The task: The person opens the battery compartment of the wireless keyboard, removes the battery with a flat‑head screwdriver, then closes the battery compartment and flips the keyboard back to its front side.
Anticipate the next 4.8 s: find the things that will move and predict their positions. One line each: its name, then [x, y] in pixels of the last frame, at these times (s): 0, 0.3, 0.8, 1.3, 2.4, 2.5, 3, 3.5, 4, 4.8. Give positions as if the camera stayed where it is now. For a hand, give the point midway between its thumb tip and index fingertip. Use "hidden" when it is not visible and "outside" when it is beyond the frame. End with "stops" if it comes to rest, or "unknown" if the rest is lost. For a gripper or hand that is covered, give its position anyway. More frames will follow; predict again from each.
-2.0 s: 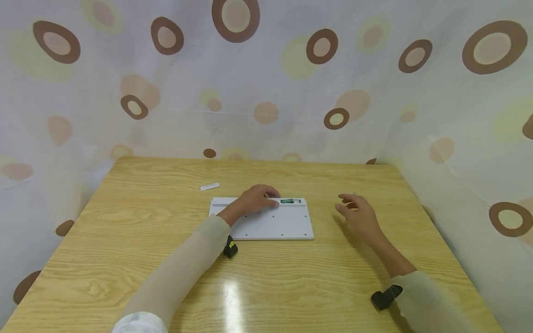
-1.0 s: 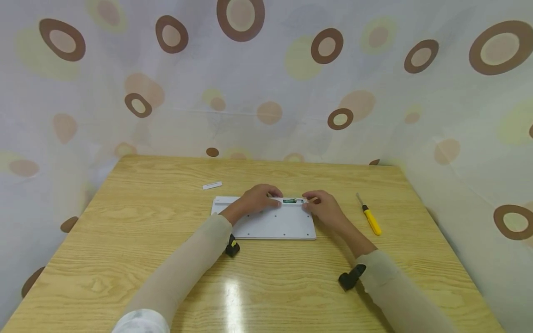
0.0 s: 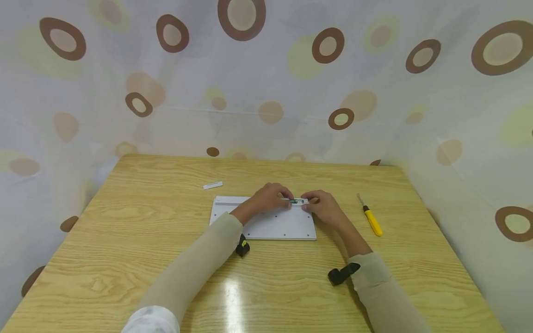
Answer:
small green battery: [292, 201] [293, 201] [295, 197] [284, 193] [259, 185] stops
left hand: [297, 200] [298, 201] [300, 197] [290, 192] [266, 186] [265, 186] [264, 187] [264, 187] [253, 180] [223, 180]

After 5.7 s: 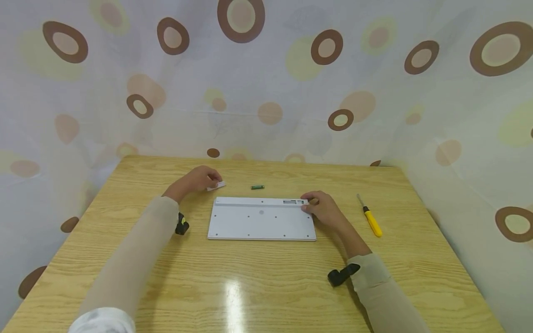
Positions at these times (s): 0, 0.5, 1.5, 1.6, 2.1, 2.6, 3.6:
white plastic battery cover: [217, 186] [238, 185] [282, 196] [285, 196] [291, 200] stops
left hand: [228, 182] [250, 182] [292, 192] [294, 193] [300, 195] stops

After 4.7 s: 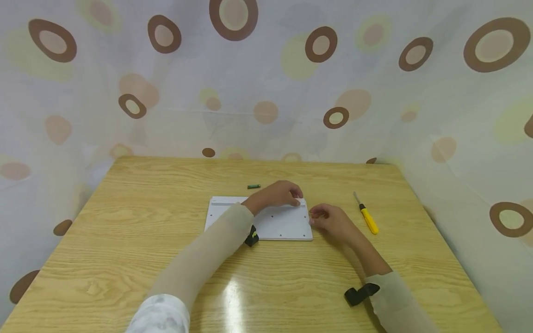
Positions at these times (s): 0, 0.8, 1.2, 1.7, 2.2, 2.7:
white wireless keyboard: [259, 218] [260, 217] [275, 200] [287, 189] [295, 185] [294, 185]

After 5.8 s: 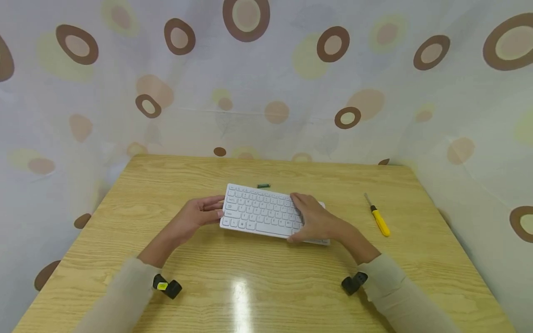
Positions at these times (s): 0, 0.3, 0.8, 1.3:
left hand: [233, 203] [232, 206] [231, 213] [232, 213]
right hand: [295, 214] [302, 216] [307, 217] [307, 214]

